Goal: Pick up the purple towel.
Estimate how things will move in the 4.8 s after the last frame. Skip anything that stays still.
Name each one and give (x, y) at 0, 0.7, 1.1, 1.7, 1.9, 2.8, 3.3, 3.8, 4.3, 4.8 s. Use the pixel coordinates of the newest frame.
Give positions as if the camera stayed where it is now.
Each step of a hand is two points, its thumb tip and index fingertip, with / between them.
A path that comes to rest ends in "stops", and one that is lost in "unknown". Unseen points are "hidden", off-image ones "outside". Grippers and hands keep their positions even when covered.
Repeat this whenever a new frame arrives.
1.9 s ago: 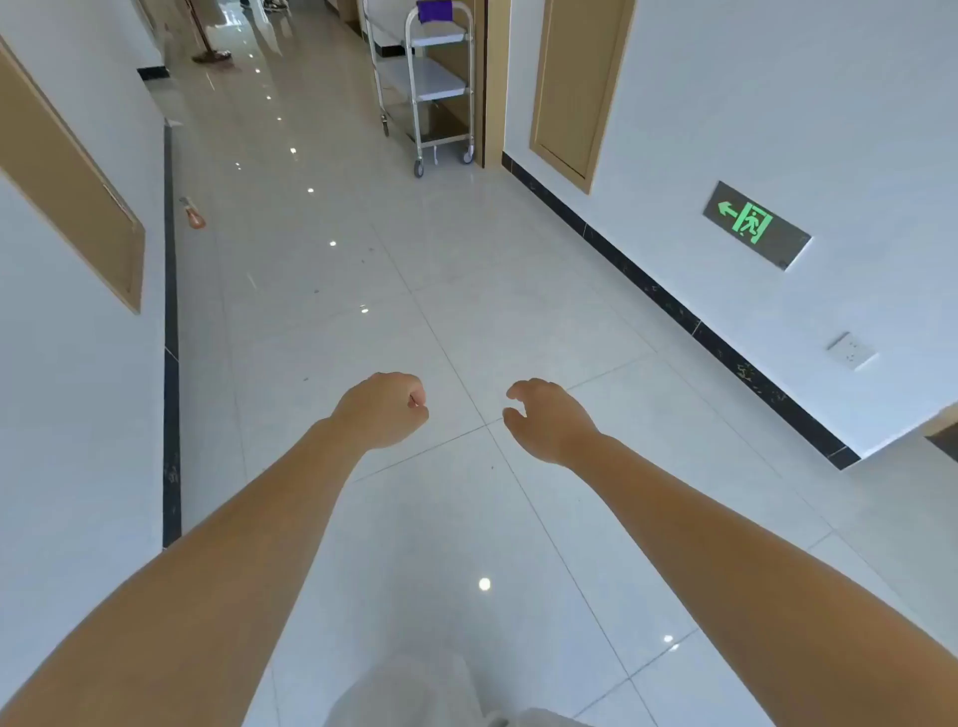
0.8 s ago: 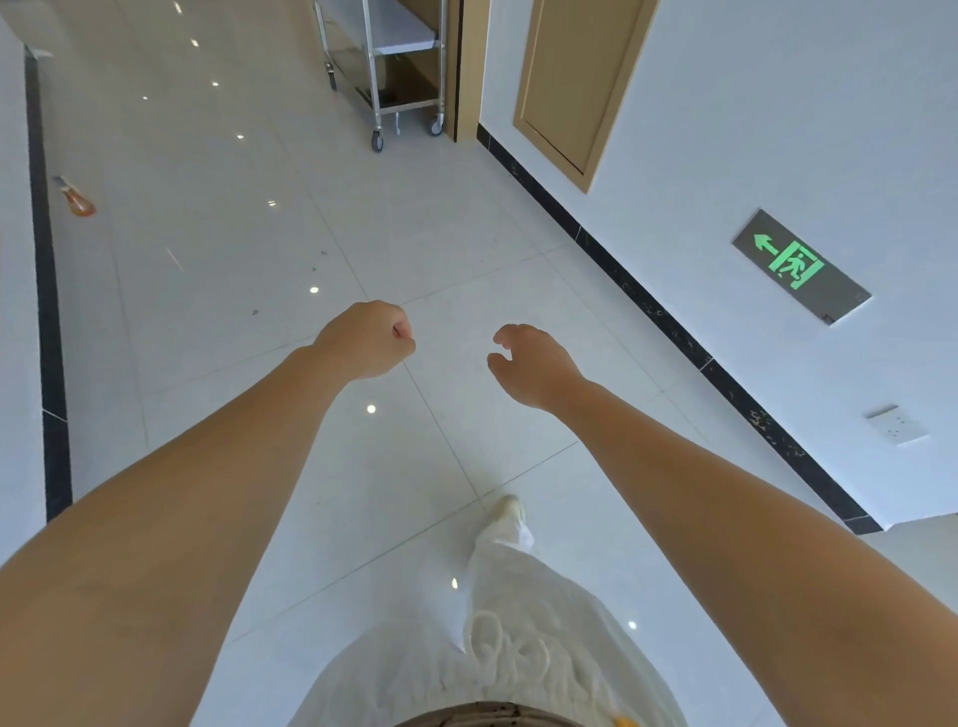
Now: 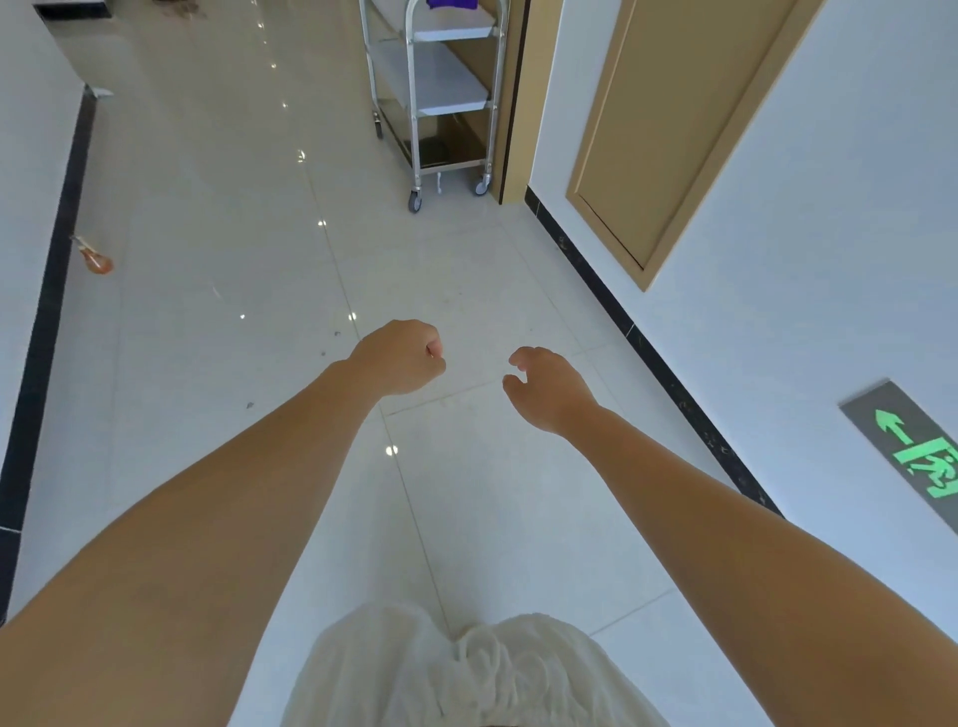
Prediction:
left hand: (435, 354)/(437, 358) (398, 157)/(402, 165) (380, 99)/(383, 108) (411, 24)/(412, 32) (414, 13)/(415, 21) outside outside outside outside outside
right hand: (512, 370)/(512, 351) (450, 172)/(454, 168) (427, 110)/(431, 108) (439, 33)/(442, 35) (443, 16)/(446, 21) outside outside outside outside outside

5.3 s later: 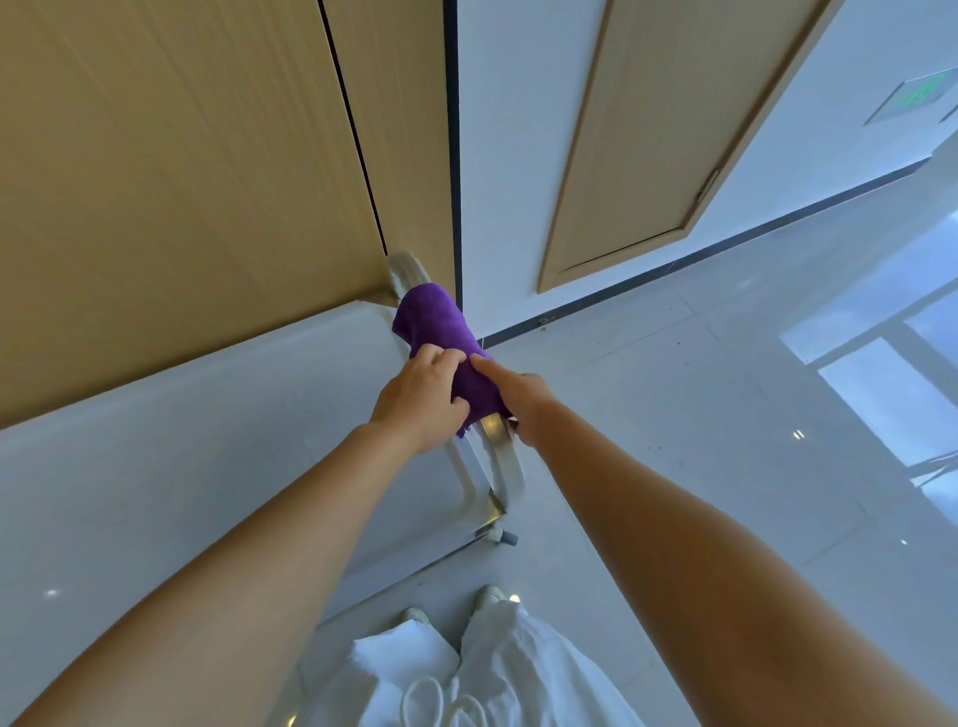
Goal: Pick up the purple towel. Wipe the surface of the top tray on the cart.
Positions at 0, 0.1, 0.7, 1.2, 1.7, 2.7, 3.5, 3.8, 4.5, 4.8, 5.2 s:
purple towel: (451, 348) (457, 354) (436, 352) (267, 469) (81, 668) (12, 659) outside outside outside outside outside
left hand: (457, 391)/(460, 352) (454, 389)/(459, 347) (394, 292)/(427, 331) (247, 450)/(263, 444) (19, 726)/(61, 636) outside outside outside outside outside outside
right hand: (470, 359)/(486, 385) (477, 353)/(488, 382) (428, 355)/(431, 343) (259, 469)/(272, 460) outside outside outside outside outside outside outside

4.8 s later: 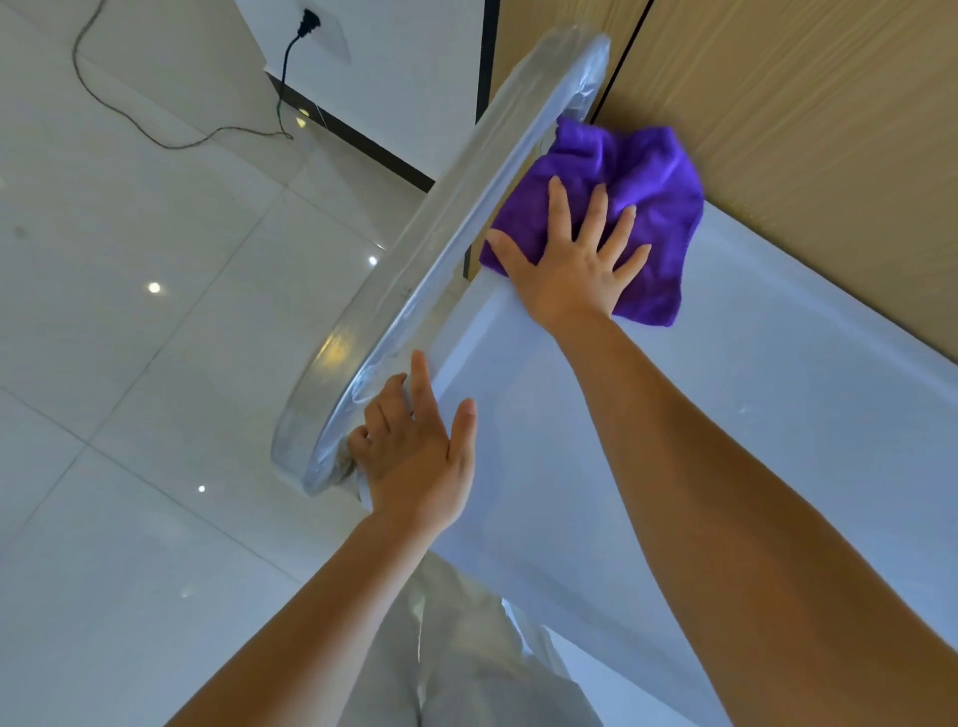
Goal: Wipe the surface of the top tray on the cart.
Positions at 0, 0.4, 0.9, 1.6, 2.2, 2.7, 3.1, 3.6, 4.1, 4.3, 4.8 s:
purple towel: (599, 222) (533, 356) (503, 477) (610, 565) (604, 355) (644, 205) (725, 262) (772, 322) (639, 335) (613, 398) (593, 565)
left hand: (468, 407)/(410, 350) (452, 385)/(406, 336) (495, 427)/(432, 346) (495, 469)/(480, 409) (565, 403)/(519, 354) (594, 321)/(534, 255) (605, 325)/(576, 261) (594, 335)/(577, 267) (625, 335)/(584, 253) (611, 348)/(581, 274) (595, 426)/(585, 350)
right hand: (495, 232)/(560, 177) (443, 391)/(482, 320) (405, 516)/(439, 469) (508, 583)/(536, 528) (514, 412)/(537, 326) (555, 229)/(585, 162) (646, 272)/(680, 217) (681, 292)/(733, 257) (538, 366)/(585, 289) (526, 414)/(552, 369) (492, 579)/(532, 523)

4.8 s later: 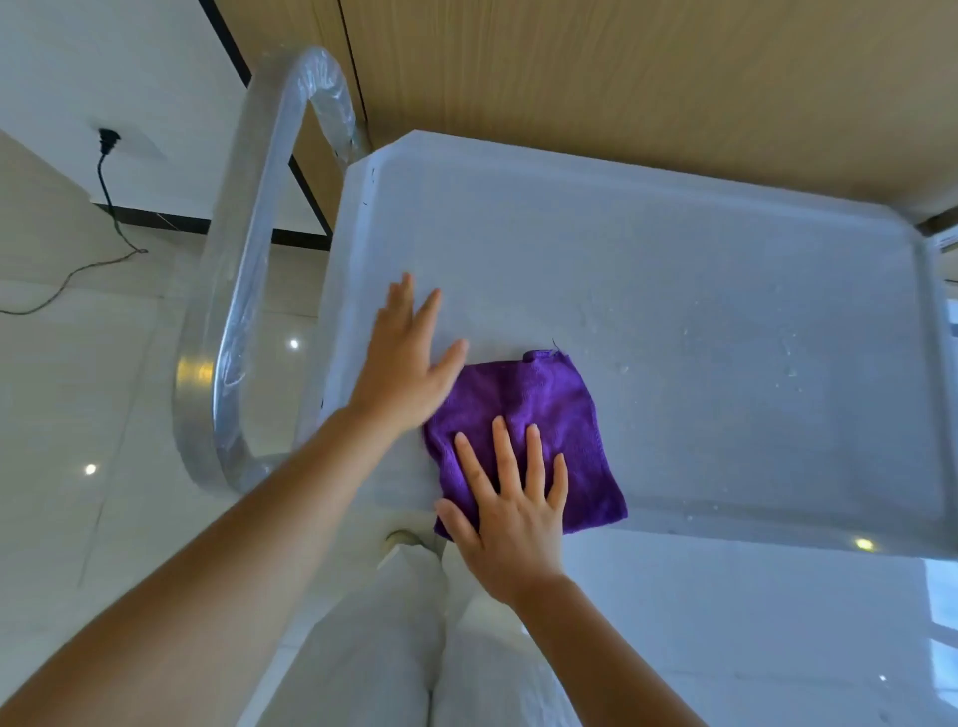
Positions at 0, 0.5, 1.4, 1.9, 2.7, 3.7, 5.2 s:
purple towel: (521, 445) (601, 486) (648, 461) (636, 341) (658, 224) (679, 517) (940, 512)
left hand: (465, 333)/(433, 282) (532, 447)/(493, 372) (636, 396)/(562, 335) (628, 336)/(552, 313) (582, 284)/(543, 241) (617, 427)/(584, 371) (797, 434)/(724, 376)
right hand: (444, 494)/(463, 440) (537, 538)/(556, 484) (563, 450)/(579, 406) (562, 339)/(578, 290) (591, 218)/(608, 173) (610, 525)/(632, 481) (872, 481)/(910, 463)

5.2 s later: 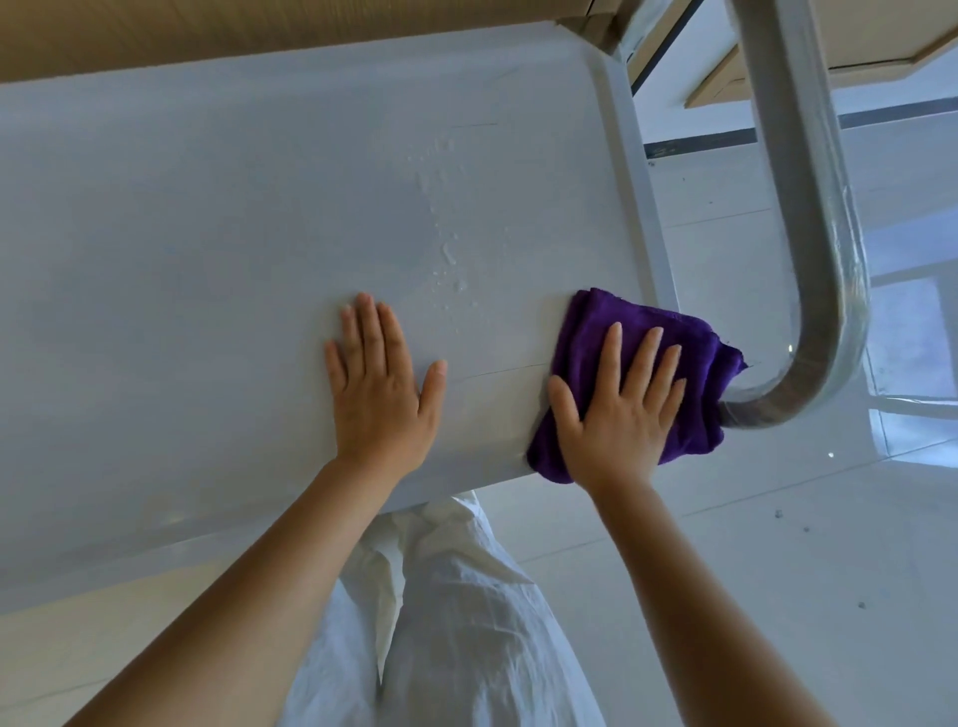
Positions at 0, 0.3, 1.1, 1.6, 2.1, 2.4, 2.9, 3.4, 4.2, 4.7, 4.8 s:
purple towel: (632, 384) (560, 381) (461, 234) (449, 115) (434, 116) (356, 208) (329, 294) (245, 338) (138, 414) (345, 443) (345, 442)
left hand: (436, 357)/(372, 305) (438, 356)/(365, 295) (388, 282)/(359, 266) (388, 173)/(341, 147) (404, 337)/(251, 241) (372, 368)/(233, 239) (274, 434)/(156, 300) (115, 509)/outside (73, 532)/(8, 426) (82, 493)/outside (142, 478)/(83, 404)
right hand: (557, 373)/(613, 333) (469, 370)/(513, 319) (368, 244)/(377, 173) (354, 120)/(364, 44) (332, 119)/(353, 46) (250, 232)/(256, 158) (237, 323)/(237, 250) (145, 345)/(159, 272) (70, 471)/(60, 409) (259, 457)/(289, 384) (252, 456)/(281, 385)

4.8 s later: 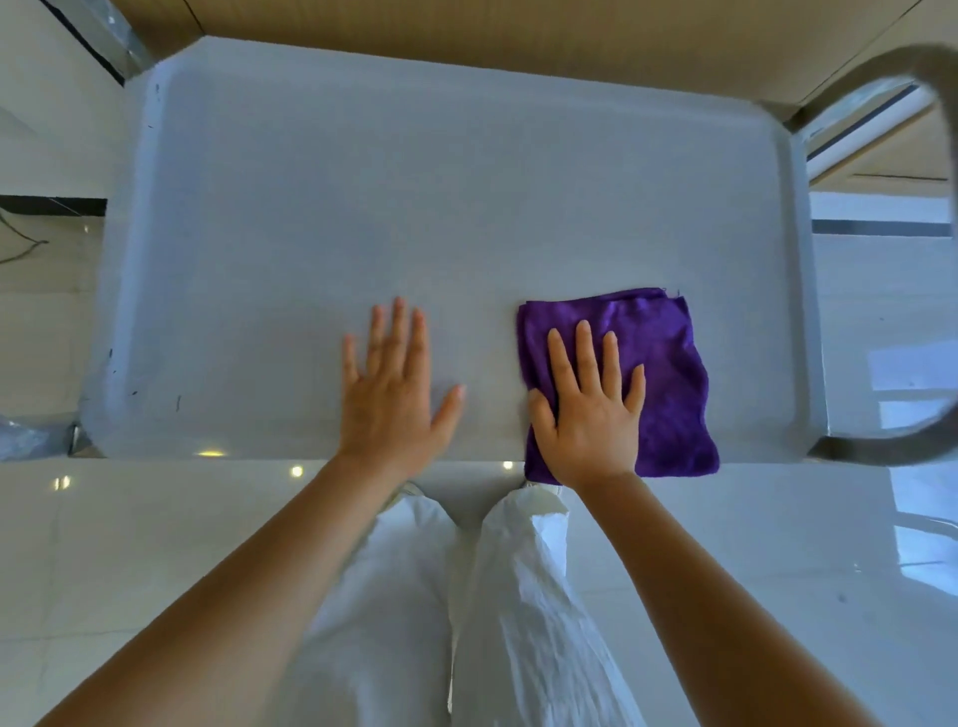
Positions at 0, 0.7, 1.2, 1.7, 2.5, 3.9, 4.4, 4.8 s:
purple towel: (615, 387) (788, 406) (799, 398) (804, 303) (788, 241) (660, 352) (596, 351) (487, 347)
left hand: (459, 380)/(411, 314) (581, 381)/(545, 327) (760, 347)/(727, 291) (766, 327)/(717, 300) (769, 318)/(712, 295) (616, 335)/(582, 287) (474, 354)/(448, 307) (365, 343)/(321, 287)
right hand: (534, 384)/(553, 334) (727, 399)/(759, 360) (743, 385)/(768, 350) (759, 282)/(782, 240) (750, 230)/(774, 188) (585, 364)/(611, 311) (517, 342)/(546, 291) (406, 350)/(429, 295)

